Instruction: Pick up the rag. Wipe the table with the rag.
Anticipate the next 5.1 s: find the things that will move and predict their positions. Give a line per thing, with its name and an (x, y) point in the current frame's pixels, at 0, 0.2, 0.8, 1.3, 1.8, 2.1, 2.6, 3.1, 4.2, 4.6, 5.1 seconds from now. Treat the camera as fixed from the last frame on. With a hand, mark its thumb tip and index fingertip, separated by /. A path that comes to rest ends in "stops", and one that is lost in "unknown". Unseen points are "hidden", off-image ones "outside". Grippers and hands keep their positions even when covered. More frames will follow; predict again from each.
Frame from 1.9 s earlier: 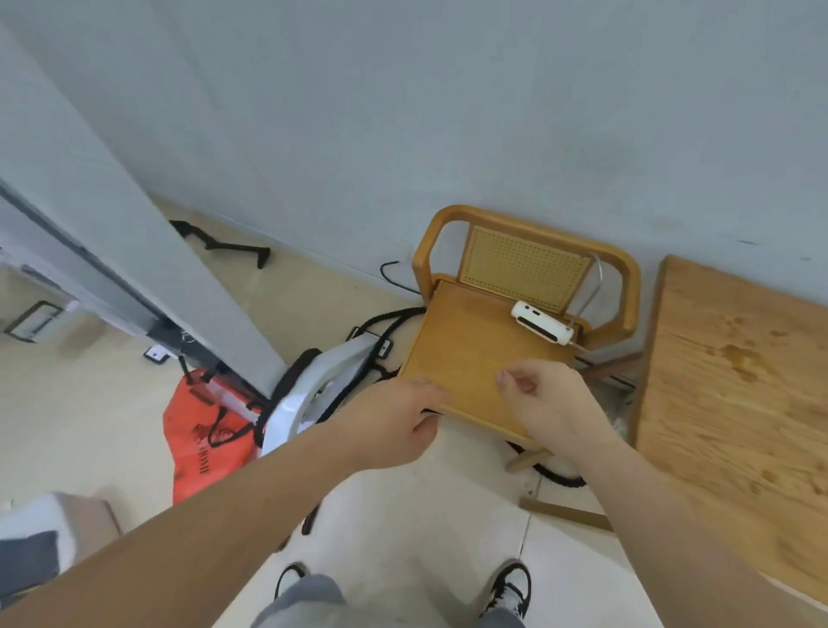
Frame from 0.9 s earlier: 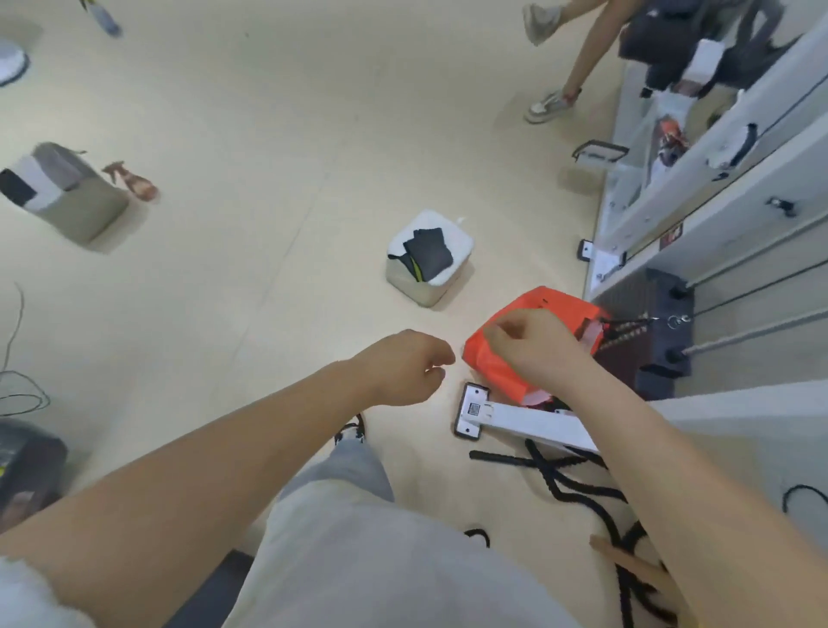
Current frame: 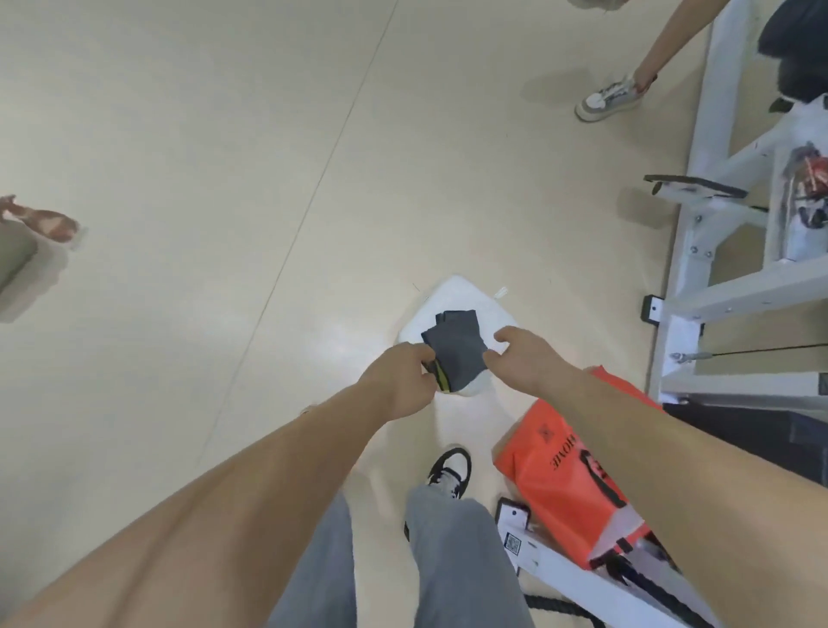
dark gray and green rag: (455, 347) (452, 348) (455, 350) (503, 233) outside outside outside hidden outside outside outside
left hand: (419, 376)/(425, 368) (409, 333)/(413, 324) (418, 340)/(428, 331) (465, 257)/(485, 210) unknown
right hand: (490, 350)/(494, 342) (467, 330)/(476, 327) (448, 329)/(452, 322) (520, 218)/(522, 181) unknown

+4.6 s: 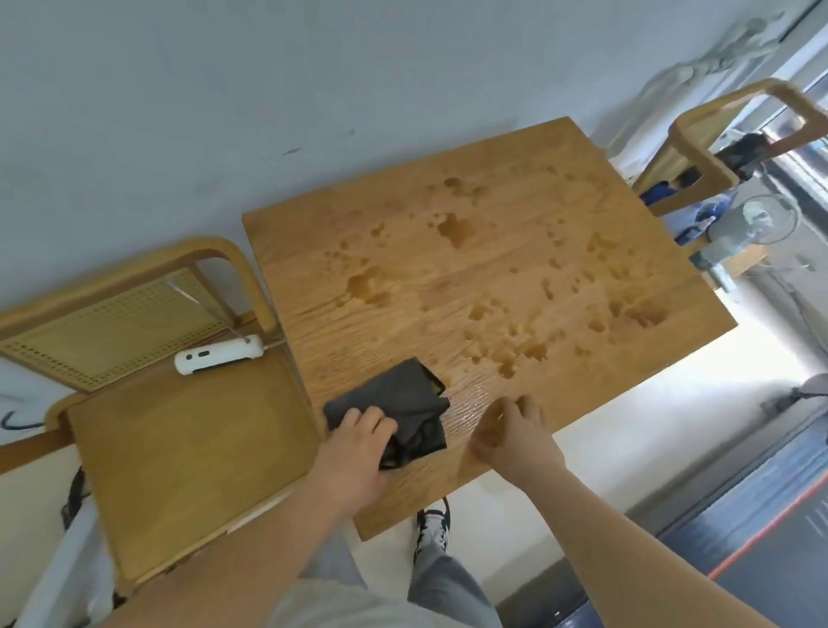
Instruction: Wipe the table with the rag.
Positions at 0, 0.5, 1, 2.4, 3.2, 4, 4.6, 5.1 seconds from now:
dark gray and green rag: (393, 409) (444, 422) (424, 410) (444, 420) (506, 346) (513, 352) (402, 384) (374, 420)
left hand: (388, 463)/(396, 422) (442, 466)/(452, 413) (413, 454)/(419, 403) (441, 491)/(459, 442) (509, 381)/(527, 353) (512, 387)/(532, 360) (408, 427)/(406, 387) (401, 447)/(393, 410)
right hand: (470, 446)/(497, 407) (481, 453)/(506, 400) (485, 450)/(502, 396) (524, 421)/(545, 383) (527, 422)/(542, 394) (526, 418)/(540, 384) (524, 417)/(547, 372) (538, 405)/(542, 387)

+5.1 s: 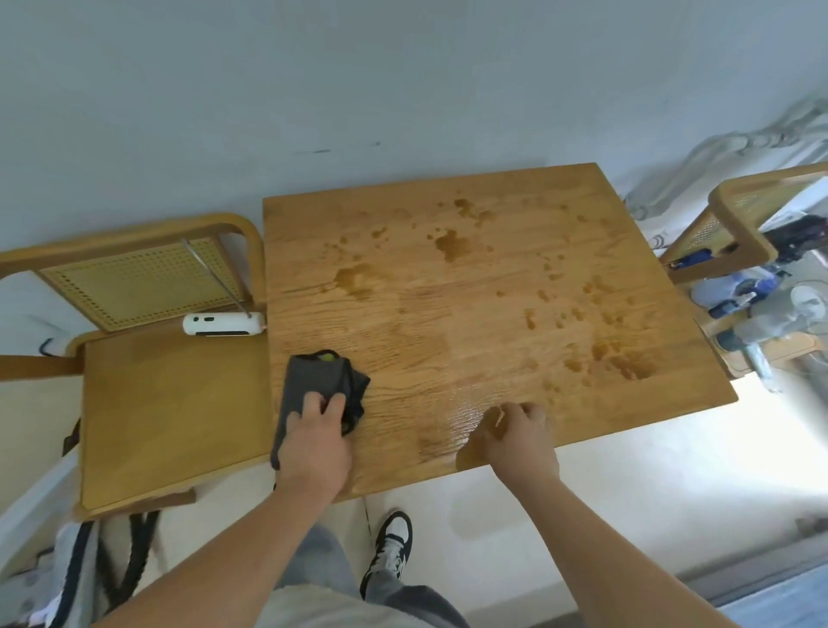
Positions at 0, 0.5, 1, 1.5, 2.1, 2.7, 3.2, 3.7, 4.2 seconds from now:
dark gray and green rag: (318, 400) (388, 390) (381, 365) (358, 338) (367, 283) (368, 231) (336, 275) (342, 223) (341, 205)
left hand: (337, 433)/(340, 396) (401, 440)/(405, 387) (289, 351)/(314, 332) (280, 295)/(283, 240) (271, 294)/(288, 243) (272, 284)/(289, 243) (261, 277)/(287, 240) (265, 277)/(288, 245) (255, 273)/(286, 246)
right hand: (484, 427)/(496, 412) (424, 409)/(420, 387) (335, 385)/(364, 335) (302, 347)/(334, 341) (319, 298)/(353, 277) (322, 245)/(351, 220) (295, 302)/(312, 282) (304, 243)/(322, 218) (307, 226)/(319, 201)

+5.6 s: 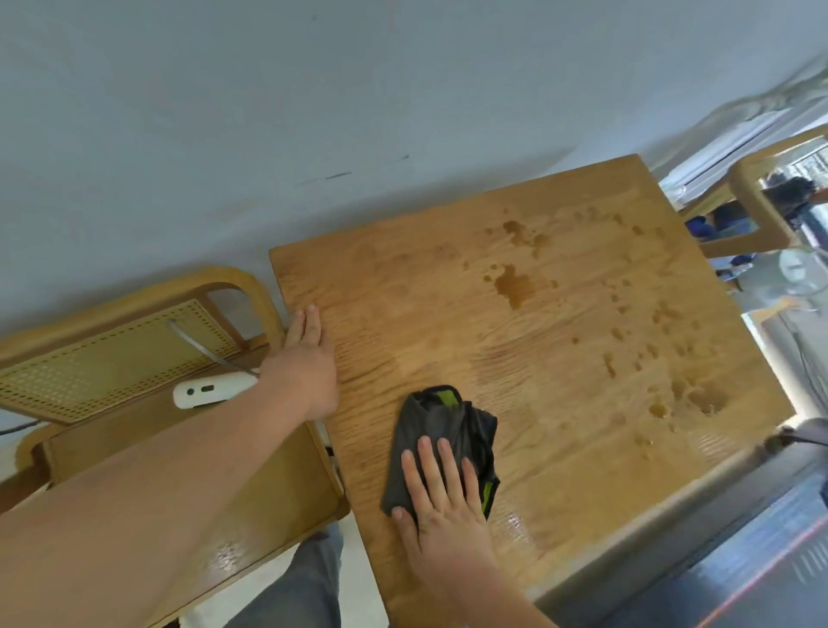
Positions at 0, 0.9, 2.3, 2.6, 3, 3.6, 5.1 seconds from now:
dark gray and green rag: (441, 452) (663, 442) (598, 442) (612, 439) (695, 419) (748, 381) (617, 384)
left hand: (335, 382)/(327, 318) (534, 512)/(519, 423) (512, 491)/(517, 418) (568, 466)/(547, 412) (644, 479)/(621, 411) (654, 482)/(617, 414) (572, 422)/(548, 374)
right hand: (400, 510)/(415, 457) (626, 470)/(633, 432) (562, 473)/(565, 434) (621, 496)/(592, 461) (716, 479)/(689, 439) (748, 422)/(719, 392) (609, 434)/(587, 403)

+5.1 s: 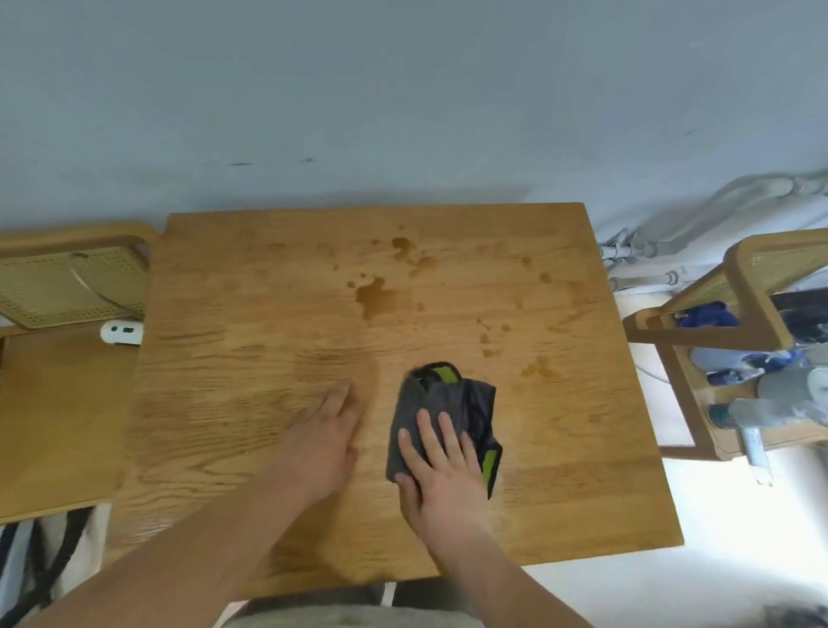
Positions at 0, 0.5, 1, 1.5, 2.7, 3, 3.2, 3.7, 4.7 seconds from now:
dark gray and green rag: (444, 426) (504, 410) (586, 378) (472, 332) (412, 266) (337, 316) (379, 243) (334, 267) (399, 240)
left hand: (361, 444)/(362, 389) (413, 422)/(417, 378) (425, 428)/(429, 390) (336, 411)/(338, 372) (301, 361)/(281, 297) stops
right hand: (405, 475)/(406, 437) (461, 446)/(468, 411) (540, 393)/(554, 368) (427, 347)/(440, 318) (381, 297)/(387, 269) (317, 362)/(313, 341) (358, 279)/(357, 251) (321, 308)/(308, 284) (372, 272)/(376, 246)

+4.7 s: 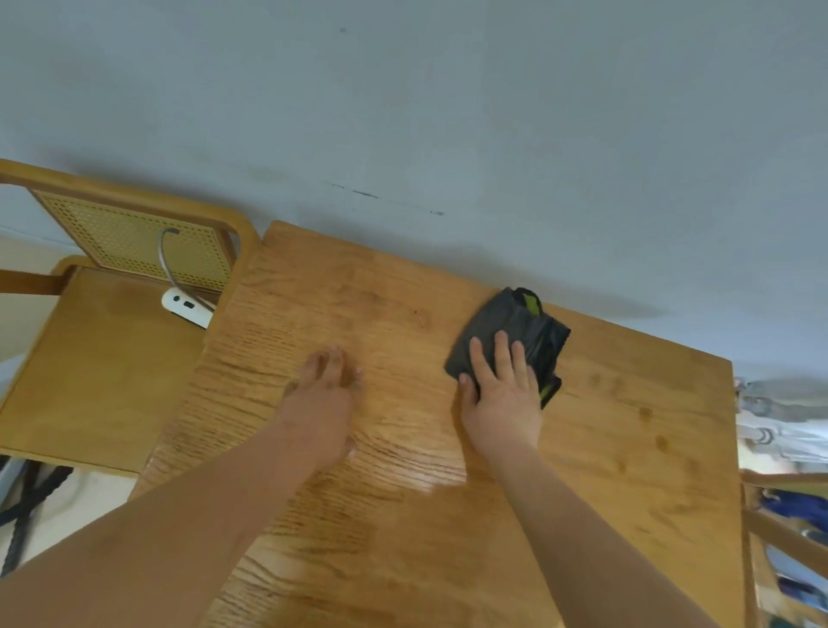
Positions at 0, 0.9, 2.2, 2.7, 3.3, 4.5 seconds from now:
dark gray and green rag: (510, 346) (510, 410) (553, 455) (574, 441) (587, 491) (680, 447)
left hand: (349, 443)/(356, 361) (437, 471)/(430, 352) (439, 477)/(438, 353) (497, 494)/(505, 377) stops
right hand: (467, 372)/(479, 339) (474, 467)/(477, 434) (517, 511)/(513, 478) (553, 491)/(540, 457) (570, 573)/(566, 543) (637, 485)/(635, 468)

